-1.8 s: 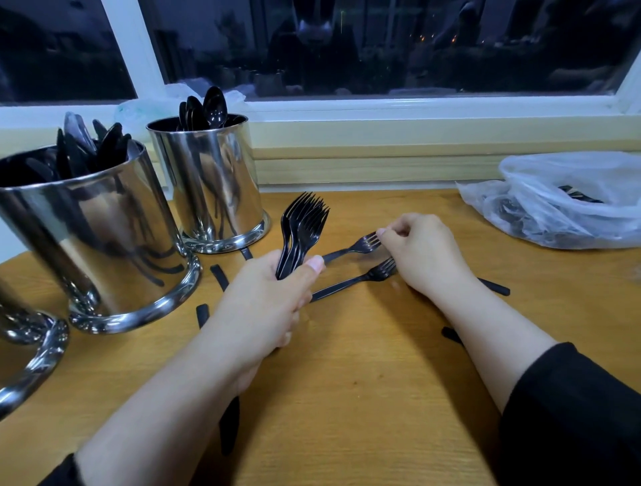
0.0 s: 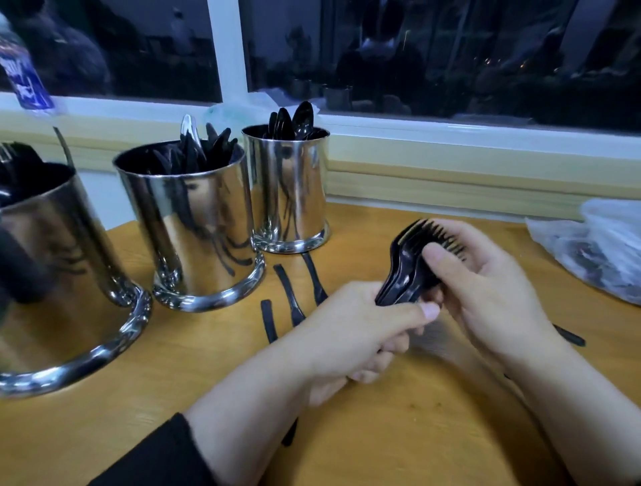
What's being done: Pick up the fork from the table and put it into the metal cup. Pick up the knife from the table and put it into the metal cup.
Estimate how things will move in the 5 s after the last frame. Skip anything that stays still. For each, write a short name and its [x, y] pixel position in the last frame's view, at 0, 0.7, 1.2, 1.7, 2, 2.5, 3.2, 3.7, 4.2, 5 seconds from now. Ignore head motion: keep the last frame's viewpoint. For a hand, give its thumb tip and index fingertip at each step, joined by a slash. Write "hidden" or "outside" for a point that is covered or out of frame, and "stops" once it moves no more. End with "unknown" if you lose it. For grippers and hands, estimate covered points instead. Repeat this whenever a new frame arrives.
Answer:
bunch of black plastic forks: [411, 271] [246, 187] outside outside outside stops
black plastic knife: [541, 391] [541, 391] [541, 391] [541, 391] [541, 391] [541, 391] [471, 368] [468, 340] [474, 344] [405, 252]
black plastic knife: [563, 334] [563, 334] [563, 334] [563, 334] [563, 334] [563, 334] [563, 334] [563, 334] [538, 316] [557, 264]
black plastic knife: [272, 336] [272, 336] [272, 336] [272, 336] [272, 336] [272, 336] [335, 365] [383, 340] stops

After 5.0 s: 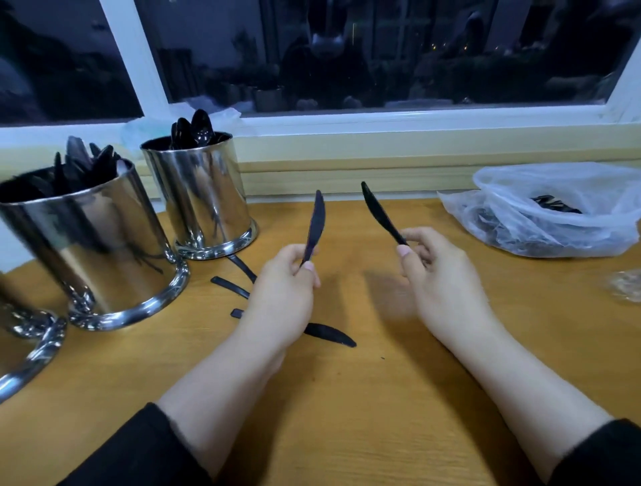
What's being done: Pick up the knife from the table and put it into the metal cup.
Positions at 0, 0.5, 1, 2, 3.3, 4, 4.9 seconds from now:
black plastic knife: [311, 240] [239, 242] [205, 242] [205, 241] [199, 239] [203, 237] [212, 226]
black plastic knife: [395, 233] [246, 266] hidden hidden hidden hidden hidden
black plastic knife: [306, 329] [306, 329] [291, 325] hidden hidden hidden hidden
black plastic knife: [238, 291] [238, 291] [238, 291] [269, 302] hidden hidden hidden
black plastic knife: [246, 271] [246, 271] [246, 271] [246, 271] [246, 271] [259, 278] [289, 292]
left hand: [307, 258]/[324, 251] [255, 254]/[277, 274] [215, 248]/[237, 258] [222, 255]/[221, 281] [223, 250]/[226, 271] [220, 252]/[215, 281] [221, 249]/[223, 273]
right hand: [404, 244]/[392, 239] [299, 270]/[286, 255] [314, 336]/[322, 325] [279, 305]/[292, 302] [277, 287]/[287, 281] [270, 284]/[276, 284] [295, 292]/[297, 295]

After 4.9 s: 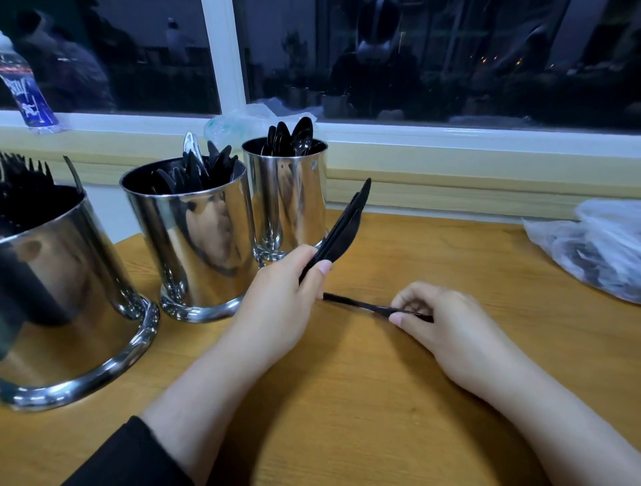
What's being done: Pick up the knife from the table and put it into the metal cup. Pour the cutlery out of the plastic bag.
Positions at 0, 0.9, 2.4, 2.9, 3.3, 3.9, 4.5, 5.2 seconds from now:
black plastic knife: [335, 238] [401, 295] [93, 78] [128, 159] hidden hidden hidden hidden
translucent white plastic bag: [596, 248] [596, 248] [596, 248] [596, 248] [596, 248] [611, 249] [428, 301] [414, 322]
pile of black plastic cutlery: hidden hidden hidden hidden outside outside [622, 371] [520, 432]
left hand: [326, 259]/[325, 284] [383, 318]/[366, 346] [95, 219]/[129, 238] [188, 235]/[209, 260] [490, 318]/[496, 316] [545, 316]/[545, 300] [539, 394]/[535, 367] [381, 431]/[393, 423]
right hand: [391, 312]/[394, 316] [416, 274]/[404, 280] [148, 37]/[189, 69] [269, 164]/[264, 181] [593, 351]/[575, 342] [629, 293]/[612, 276] [534, 455]/[498, 436] [555, 435]/[559, 465]

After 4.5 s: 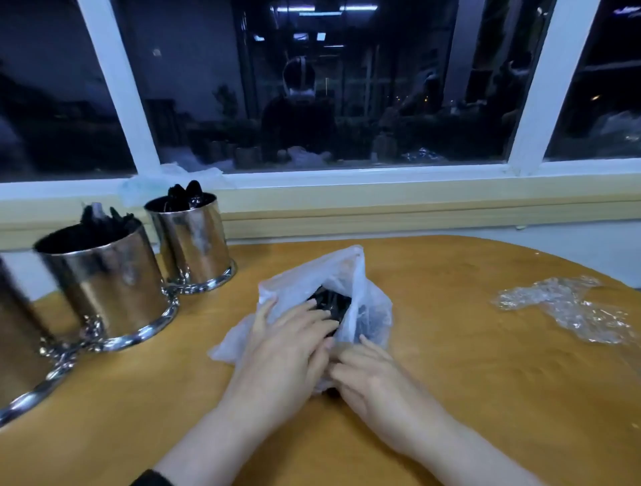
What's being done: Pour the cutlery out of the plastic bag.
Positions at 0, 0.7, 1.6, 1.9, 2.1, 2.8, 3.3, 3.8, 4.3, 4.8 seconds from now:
translucent white plastic bag: [316, 306] [307, 324] [266, 316] [272, 322] [282, 320] [294, 272] [290, 328] [304, 324] [304, 279] [309, 250]
pile of black plastic cutlery: [329, 311] [286, 351] [242, 348] [245, 350] [248, 356] [253, 322] [259, 371] [239, 332] [257, 334] [241, 321]
left hand: [325, 340]/[334, 327] [241, 390]/[250, 384] [189, 308]/[187, 316] [210, 319]/[194, 307] [230, 302]/[203, 266] [201, 224]/[212, 249] [204, 286]/[202, 299] [244, 354]/[228, 361] [232, 233]/[225, 262] [234, 186]/[203, 207]
right hand: [337, 382]/[315, 376] [345, 366]/[346, 382] [299, 353]/[303, 324] [308, 334]/[309, 341] [323, 309]/[318, 318] [323, 216]/[316, 226] [280, 451]/[293, 335] [322, 335]/[333, 355] [341, 220]/[360, 251] [358, 170]/[389, 195]

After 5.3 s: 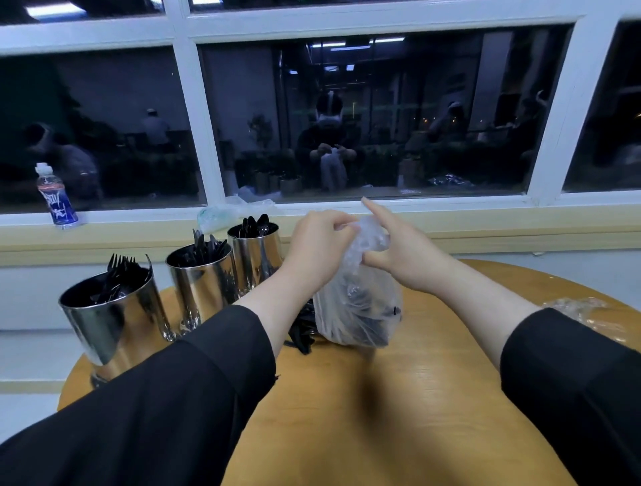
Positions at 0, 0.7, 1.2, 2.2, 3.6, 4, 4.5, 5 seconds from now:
translucent white plastic bag: [359, 286] [379, 264] [381, 265] [353, 294] [398, 255] [471, 260] [464, 259] [463, 258]
pile of black plastic cutlery: [330, 319] [340, 318] [335, 320] [316, 319] [316, 319] [316, 319] [329, 312] [338, 320]
left hand: [350, 226]/[359, 221] [372, 260]/[335, 217] [331, 251]/[332, 268] [328, 262]/[331, 269] [382, 274]/[388, 244] [420, 291]/[431, 283] [391, 284]/[391, 274] [308, 299]/[292, 288]
right hand: [360, 255]/[360, 204] [413, 205]/[412, 213] [417, 207]/[415, 216] [387, 311]/[402, 289] [420, 237]/[403, 244] [487, 265]/[486, 260] [450, 252]/[477, 231] [393, 295]/[398, 282]

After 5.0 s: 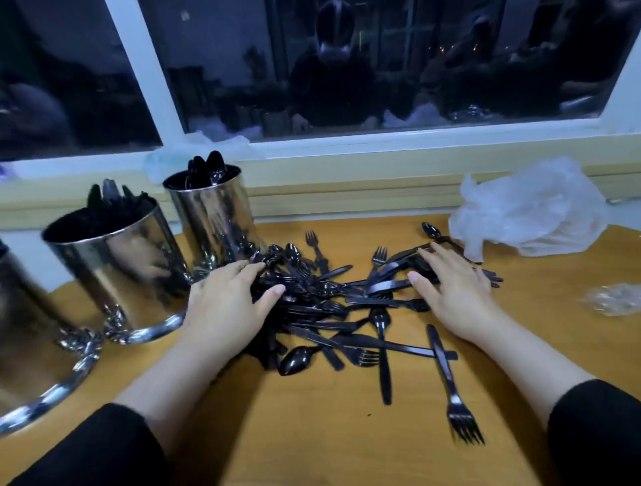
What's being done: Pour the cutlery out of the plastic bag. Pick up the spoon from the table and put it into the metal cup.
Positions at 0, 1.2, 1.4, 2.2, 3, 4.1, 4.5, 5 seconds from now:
pile of black plastic cutlery: [330, 306] [348, 308] [352, 306] [339, 317] stops
black plastic spoon: hidden hidden [268, 355] [268, 355] [265, 351] [252, 280] [240, 273] [239, 272]
left hand: [282, 283]/[261, 263] [301, 261]/[293, 244] [307, 261]/[296, 253] [245, 264]/[265, 267] [273, 314]/[265, 320] [253, 280]/[262, 291] [238, 280]/[255, 278] [234, 287]/[255, 277]
right hand: [412, 272]/[419, 249] [392, 249]/[400, 233] [387, 236]/[402, 221] [385, 259]/[377, 246] [286, 297]/[292, 283] [286, 309]/[282, 297] [297, 287]/[293, 282] [298, 285]/[297, 278]

